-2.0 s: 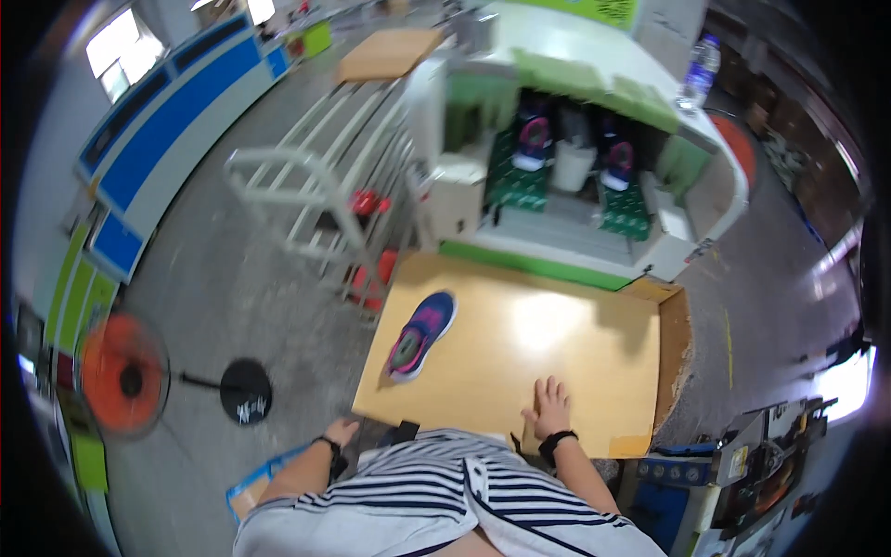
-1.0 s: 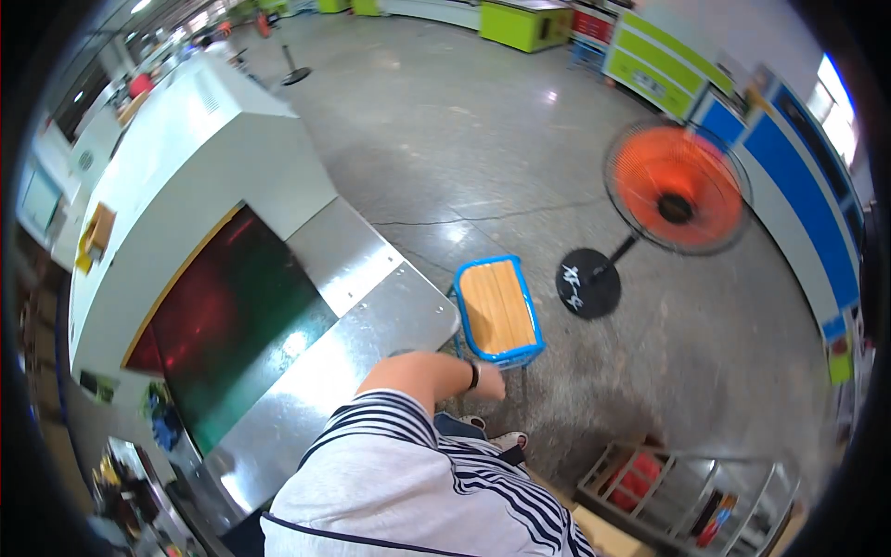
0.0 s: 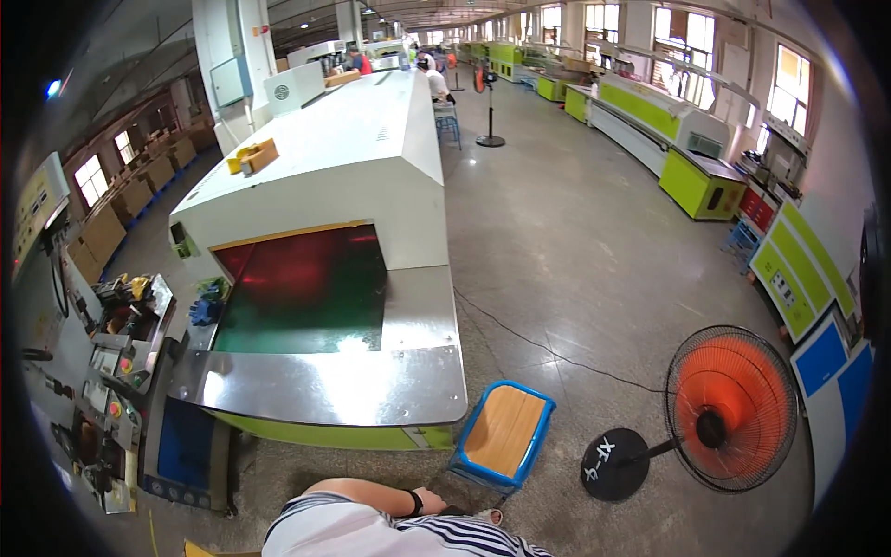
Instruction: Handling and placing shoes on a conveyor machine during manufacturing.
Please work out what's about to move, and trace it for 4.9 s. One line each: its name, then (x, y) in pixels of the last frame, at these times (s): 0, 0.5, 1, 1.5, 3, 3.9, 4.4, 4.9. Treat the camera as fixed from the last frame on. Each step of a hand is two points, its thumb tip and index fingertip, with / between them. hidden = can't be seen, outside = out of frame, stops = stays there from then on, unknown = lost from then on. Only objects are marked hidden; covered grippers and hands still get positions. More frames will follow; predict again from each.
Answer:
left hand: (438, 513)/(439, 511) (426, 490)/(429, 489) (393, 506)/(412, 505) (395, 516)/(402, 518) (398, 482)/(413, 491) (376, 520)/(376, 516) (354, 518)/(353, 518) (359, 520)/(359, 520)
right hand: outside (489, 506)/(492, 500) (369, 540)/(371, 535) (368, 552)/(366, 544) (373, 547)/(376, 540) stops

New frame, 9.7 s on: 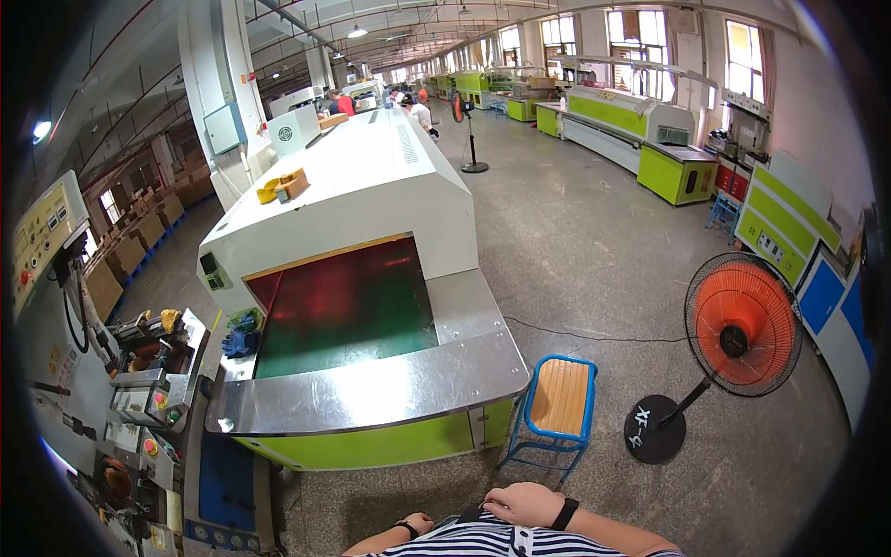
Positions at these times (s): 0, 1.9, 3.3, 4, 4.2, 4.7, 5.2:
right hand: (488, 508)/(490, 504) (487, 508)/(489, 505) (486, 508)/(489, 504) (522, 458)/(518, 450) (638, 504)/(626, 496) outside outside

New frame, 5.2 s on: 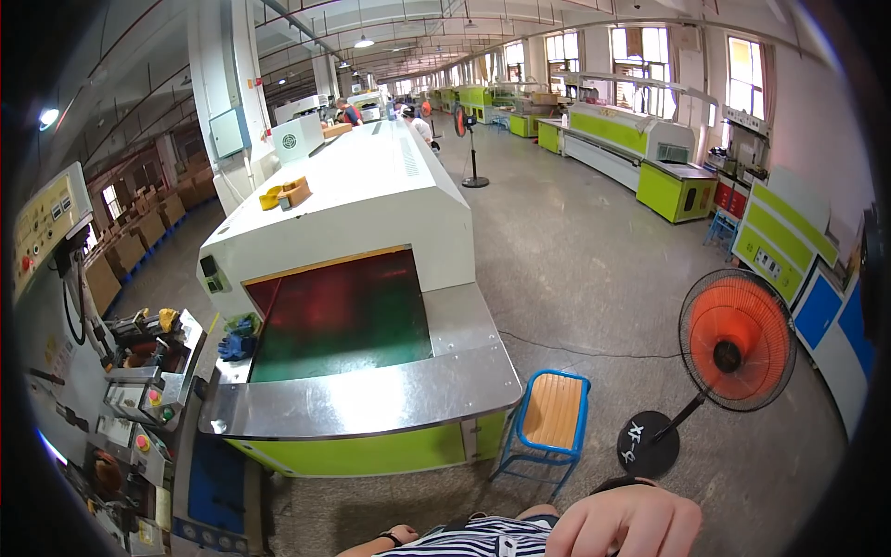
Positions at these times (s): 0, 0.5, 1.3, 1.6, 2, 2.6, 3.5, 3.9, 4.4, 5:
left hand: (419, 536)/(416, 537) (418, 536)/(415, 537) (418, 535)/(415, 536) (419, 534)/(416, 535) (419, 536)/(415, 537) (416, 537)/(413, 538) (407, 539)/(405, 540) (472, 474)/(470, 470) (607, 464)/(603, 464) (681, 500)/(676, 498)
right hand: outside outside outside outside outside outside outside (603, 546)/(602, 548) outside outside

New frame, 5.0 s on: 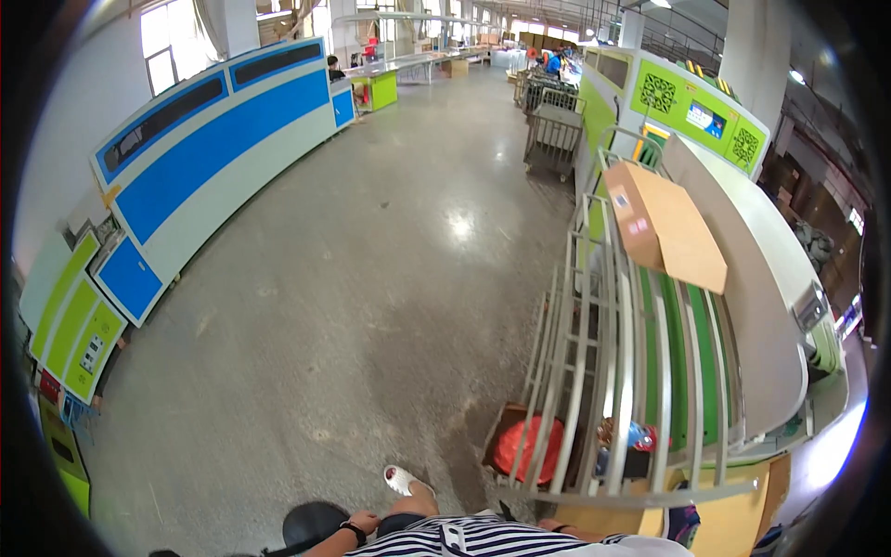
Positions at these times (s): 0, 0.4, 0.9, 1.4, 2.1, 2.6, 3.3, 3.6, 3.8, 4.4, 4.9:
left hand: (379, 521)/(378, 523) (338, 446)/(337, 450) (293, 431)/(297, 437) (306, 475)/(312, 480) (327, 479)/(336, 477) (287, 436)/(298, 439) (299, 415)/(310, 416) (285, 426)/(294, 427) (285, 422)/(294, 423) stops
right hand: (539, 530)/(537, 529) (493, 472)/(498, 470) (430, 329)/(446, 332) (288, 329)/(295, 327) (226, 381)/(229, 377) (201, 404)/(205, 405) (201, 416)/(205, 417) stops

